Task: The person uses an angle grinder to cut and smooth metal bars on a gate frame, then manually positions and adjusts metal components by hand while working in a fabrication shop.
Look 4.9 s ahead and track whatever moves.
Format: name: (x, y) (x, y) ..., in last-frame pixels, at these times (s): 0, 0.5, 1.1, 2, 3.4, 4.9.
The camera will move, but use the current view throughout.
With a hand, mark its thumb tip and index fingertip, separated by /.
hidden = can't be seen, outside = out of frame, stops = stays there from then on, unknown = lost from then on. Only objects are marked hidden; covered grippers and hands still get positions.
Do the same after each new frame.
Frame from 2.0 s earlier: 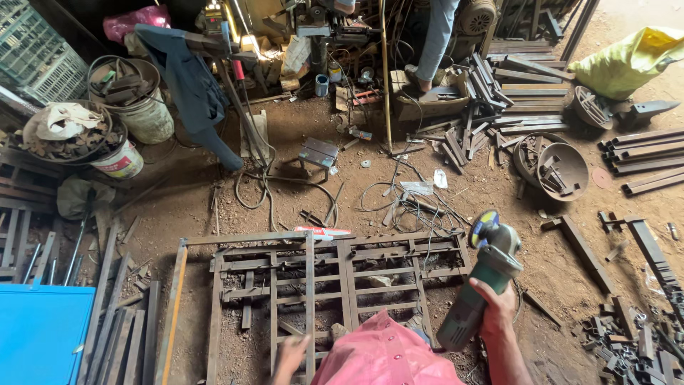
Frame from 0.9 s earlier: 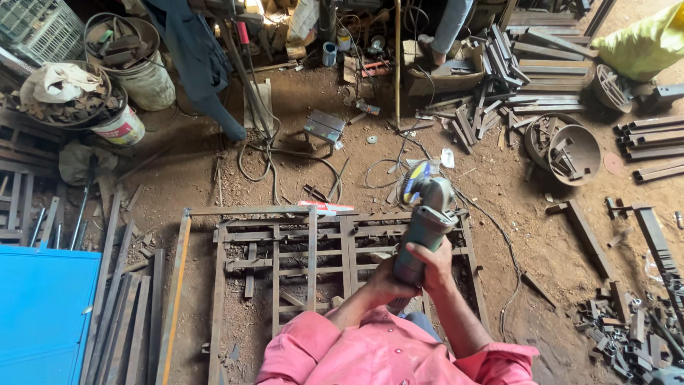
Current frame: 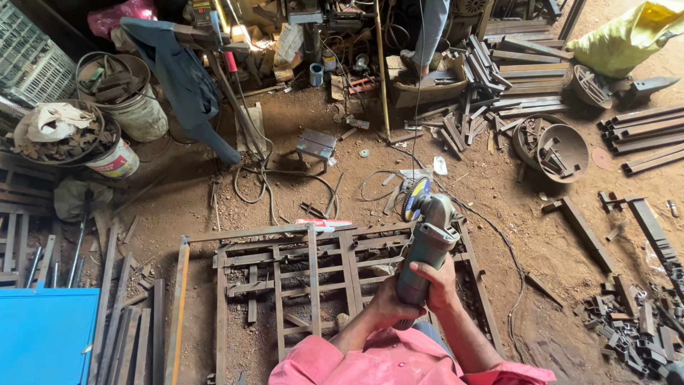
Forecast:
left hand: (420, 312)/(421, 286) (419, 317)/(420, 293) (419, 316)/(421, 293) (420, 316)/(421, 296) (419, 316)/(422, 296) (438, 307)/(433, 304)
right hand: (415, 266)/(414, 249) (411, 268)/(410, 251) (411, 268)/(413, 251) (413, 266)/(415, 252) (413, 268)/(413, 255) (417, 257)/(435, 237)

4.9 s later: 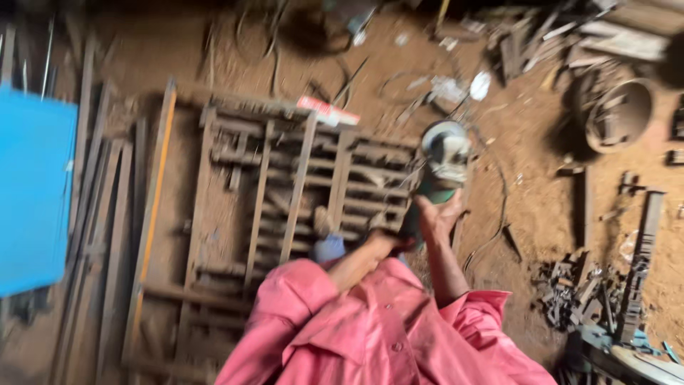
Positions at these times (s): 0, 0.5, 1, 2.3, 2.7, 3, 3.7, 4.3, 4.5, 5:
green angle grinder: (437, 185) (461, 181) (448, 179) (348, 148) (345, 146) stops
left hand: (415, 241)/(411, 235) (435, 251)/(424, 230) (453, 228)/(427, 203) (359, 169)/(351, 169) (359, 167)/(350, 167) (360, 169)/(349, 166) (358, 165)/(347, 161) (355, 167)/(345, 163) stops
right hand: (416, 191)/(445, 176) (445, 190)/(468, 175) (435, 192)/(452, 177) (342, 154)/(355, 149) (340, 153)/(353, 148) (342, 152)/(355, 147) (339, 149)/(350, 140) stops

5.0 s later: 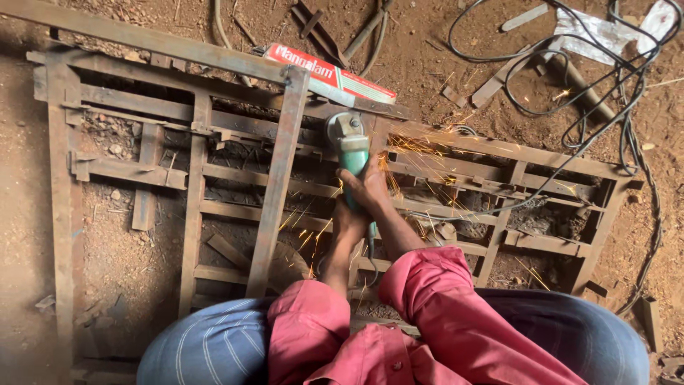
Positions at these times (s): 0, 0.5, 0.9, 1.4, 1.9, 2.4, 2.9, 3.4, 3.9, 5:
green angle grinder: (354, 157) (356, 168) (365, 167) (364, 162) (368, 159) (373, 158) (371, 154) (376, 154) (368, 152) (374, 160)
left hand: (374, 205)/(348, 196) (379, 215)/(356, 205) (389, 216)/(367, 204) (390, 211)/(367, 202) (396, 207)/(373, 200) (402, 206)/(379, 198) (400, 203)/(382, 195) (403, 205)/(387, 199) (401, 201)/(381, 194) (405, 207)/(384, 202)
right hand: (341, 172)/(367, 155) (345, 185)/(371, 167) (354, 182)/(380, 170) (351, 178)/(379, 164) (356, 176)/(381, 161) (359, 174)/(386, 156) (360, 172)/(389, 156) (363, 171)/(393, 156) (358, 173)/(386, 152) (362, 178)/(390, 156)

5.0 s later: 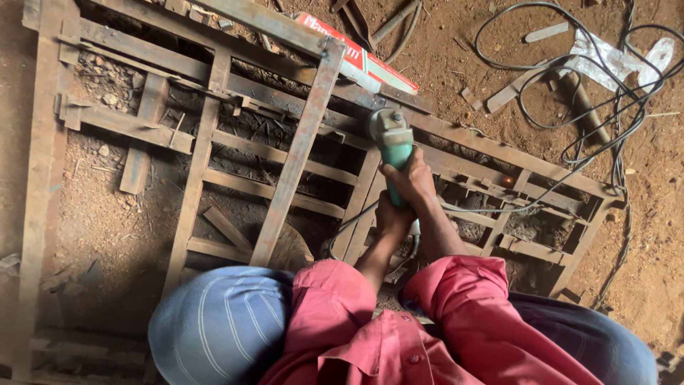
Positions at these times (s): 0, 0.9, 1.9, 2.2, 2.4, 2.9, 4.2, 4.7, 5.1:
green angle grinder: (397, 151) (397, 141) (387, 142) (378, 142) (376, 138) (372, 141) (374, 153) (489, 115) (517, 118)
left hand: (421, 201)/(398, 194) (420, 196)/(398, 186) (410, 194)/(384, 184) (401, 191)/(374, 182) (395, 188)/(367, 179) (385, 190)/(361, 182) (387, 194)/(373, 184) (459, 203)/(438, 158) (434, 192)/(448, 167)
right hand: (383, 167)/(412, 149) (382, 159)/(412, 146) (375, 158)/(399, 140) (366, 159)/(391, 141) (366, 155)/(388, 141) (362, 155)/(387, 139) (364, 170)/(388, 158) (468, 130)/(501, 108) (502, 121)/(526, 108)

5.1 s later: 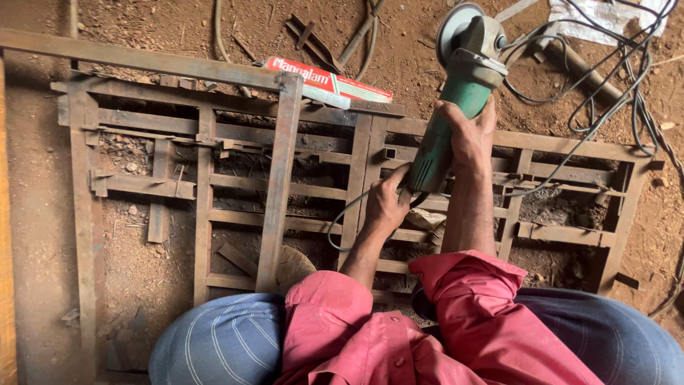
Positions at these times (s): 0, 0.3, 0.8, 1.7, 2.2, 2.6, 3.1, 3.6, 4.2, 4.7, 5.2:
green angle grinder: (462, 98) (452, 97) (442, 100) (412, 72) (389, 107) (379, 110) (378, 113) (378, 108) (380, 111) (379, 111) (385, 105)
left hand: (406, 189)/(412, 162) (404, 188)/(407, 160) (426, 198)/(412, 167) (438, 162)/(430, 154) (405, 103)/(413, 108) (386, 113)/(406, 122) (383, 120)/(402, 115) (388, 113)/(408, 118) (388, 116)/(404, 116) (388, 114)/(405, 115) (395, 109)/(414, 110)
right hand: (442, 105)/(466, 86) (431, 106)/(456, 87) (419, 111)/(448, 89) (391, 100)/(428, 54) (405, 123)/(407, 90) (396, 134)/(390, 105) (395, 135)/(389, 105) (391, 130)/(386, 100) (397, 132)/(392, 100) (392, 131)/(388, 98) (404, 122)/(400, 92)

